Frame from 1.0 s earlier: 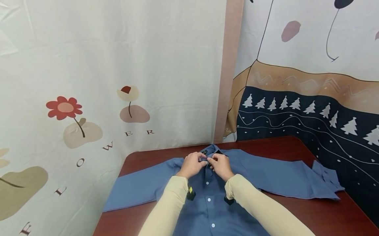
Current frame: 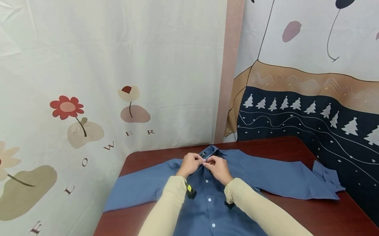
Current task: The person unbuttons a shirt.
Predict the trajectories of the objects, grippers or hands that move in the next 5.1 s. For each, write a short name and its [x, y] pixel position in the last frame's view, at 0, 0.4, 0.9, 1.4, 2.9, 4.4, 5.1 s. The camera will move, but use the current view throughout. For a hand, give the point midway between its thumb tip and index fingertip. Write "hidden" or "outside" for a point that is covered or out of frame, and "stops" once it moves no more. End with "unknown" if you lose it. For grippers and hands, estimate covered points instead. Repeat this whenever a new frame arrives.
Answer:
left hand: [199, 161] [199, 161] [198, 160] [197, 159] [196, 156] [201, 168] [200, 170]

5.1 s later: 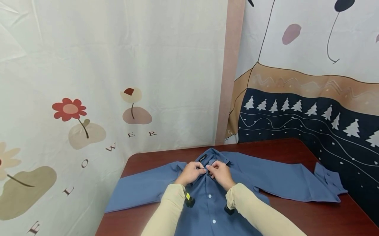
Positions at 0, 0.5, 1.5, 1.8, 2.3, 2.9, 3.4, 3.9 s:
left hand: [201, 172] [201, 172] [198, 169] [197, 169] [195, 168] [198, 172] [199, 184] [198, 178]
right hand: [204, 169] [202, 175] [202, 172] [201, 171] [206, 170] [209, 168] [210, 166] [214, 166]

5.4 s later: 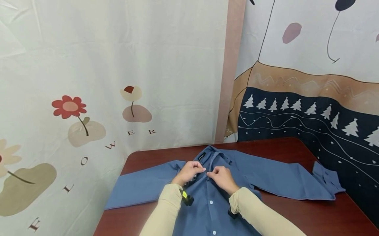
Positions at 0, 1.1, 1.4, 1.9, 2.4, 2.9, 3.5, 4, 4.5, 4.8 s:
right hand: [205, 176] [205, 176] [204, 175] [204, 173] [201, 175] [203, 175] [202, 174] [205, 173] [208, 170] [209, 166]

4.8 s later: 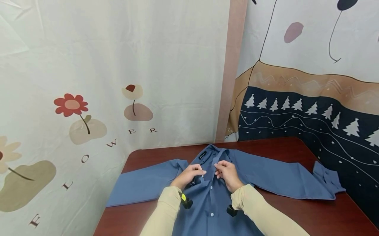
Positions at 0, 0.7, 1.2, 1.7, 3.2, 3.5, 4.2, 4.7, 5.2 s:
left hand: [198, 174] [203, 182] [203, 180] [201, 180] [202, 176] [203, 174] [202, 172] [202, 171] [197, 167]
right hand: [210, 165] [214, 165] [209, 175] [203, 181] [205, 174] [205, 172] [204, 171] [206, 171] [212, 164]

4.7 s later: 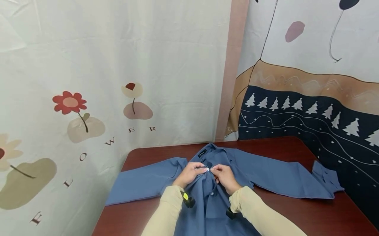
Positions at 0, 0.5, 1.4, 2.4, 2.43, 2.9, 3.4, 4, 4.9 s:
left hand: [202, 170] [197, 166] [204, 178] [201, 166] [201, 166] [204, 166] [202, 165] [202, 165] [198, 167]
right hand: [206, 170] [212, 163] [214, 153] [204, 165] [204, 165] [205, 165] [205, 164] [205, 164] [212, 155]

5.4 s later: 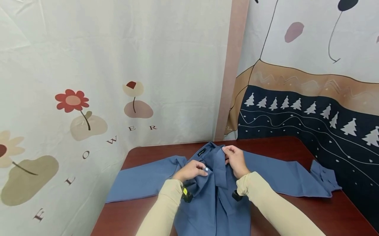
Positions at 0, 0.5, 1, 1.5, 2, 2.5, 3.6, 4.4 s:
blue button-up shirt: [213, 188] [213, 188] [214, 189] [212, 192] [212, 193] [213, 193] [212, 174] [212, 182]
left hand: [200, 175] [195, 175] [179, 178] [169, 167] [172, 167] [188, 165] [168, 132] [184, 184]
right hand: [218, 149] [228, 162] [231, 162] [246, 179] [237, 158] [231, 165] [238, 123] [228, 184]

